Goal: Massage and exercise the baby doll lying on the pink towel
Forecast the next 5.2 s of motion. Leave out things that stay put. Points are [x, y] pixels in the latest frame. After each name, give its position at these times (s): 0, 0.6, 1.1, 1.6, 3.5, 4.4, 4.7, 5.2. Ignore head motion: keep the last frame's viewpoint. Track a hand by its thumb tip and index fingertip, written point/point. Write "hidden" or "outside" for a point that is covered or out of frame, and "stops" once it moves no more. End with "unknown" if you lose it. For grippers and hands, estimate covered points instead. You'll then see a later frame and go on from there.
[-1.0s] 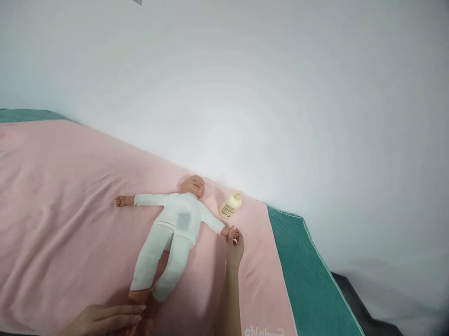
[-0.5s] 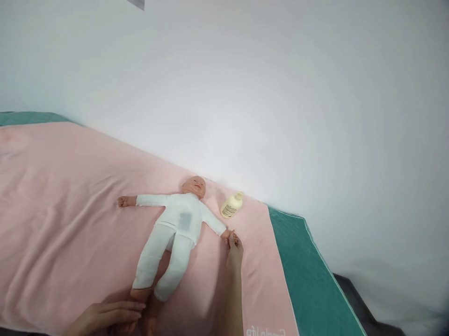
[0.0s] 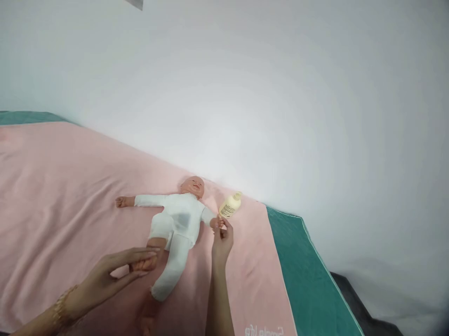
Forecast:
left hand: [143, 266]/[153, 254] [161, 250]/[166, 237] [126, 330]/[146, 310] [124, 329]/[143, 312] [127, 322]/[142, 315] [159, 237]/[162, 225] [150, 257]/[157, 246] [125, 324]/[143, 308]
right hand: [218, 223]/[221, 217] [192, 228]/[191, 219] [231, 229]/[232, 230] [230, 233]/[228, 234] [229, 235]/[229, 235] [184, 231]/[180, 220] [202, 227]/[202, 216] [231, 232]/[234, 230]

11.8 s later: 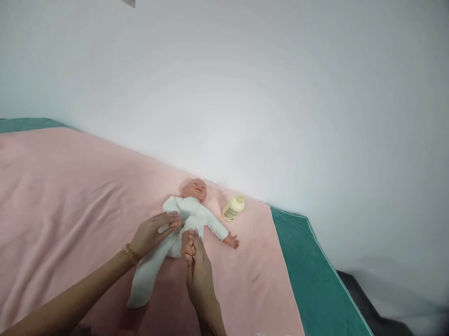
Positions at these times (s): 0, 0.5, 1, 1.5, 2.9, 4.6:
left hand: [177, 225]/[180, 219] [128, 208]/[125, 203] [132, 210]/[131, 207] [180, 225]/[186, 223] [137, 207]/[134, 198] [134, 209]/[128, 201]
right hand: [190, 252]/[191, 231] [169, 325]/[171, 308] [165, 330]/[169, 317] [196, 255]/[201, 233] [186, 307]/[189, 283] unknown

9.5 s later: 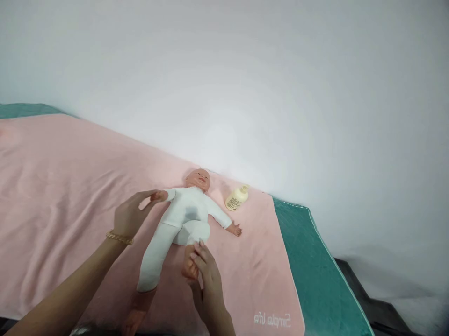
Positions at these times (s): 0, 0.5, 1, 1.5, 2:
right hand: [190, 277]/[192, 253] [177, 310]/[172, 304] [197, 273]/[190, 260] [203, 241]/[203, 223] [175, 303]/[174, 292]

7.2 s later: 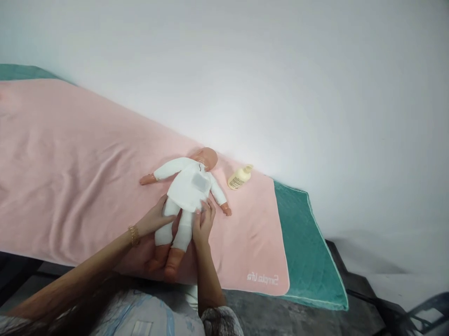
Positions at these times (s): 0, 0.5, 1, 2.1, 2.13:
right hand: [199, 210]/[201, 201] [199, 210]/[193, 206] [198, 205]/[191, 205] [197, 203]/[192, 198] [197, 203]/[191, 198]

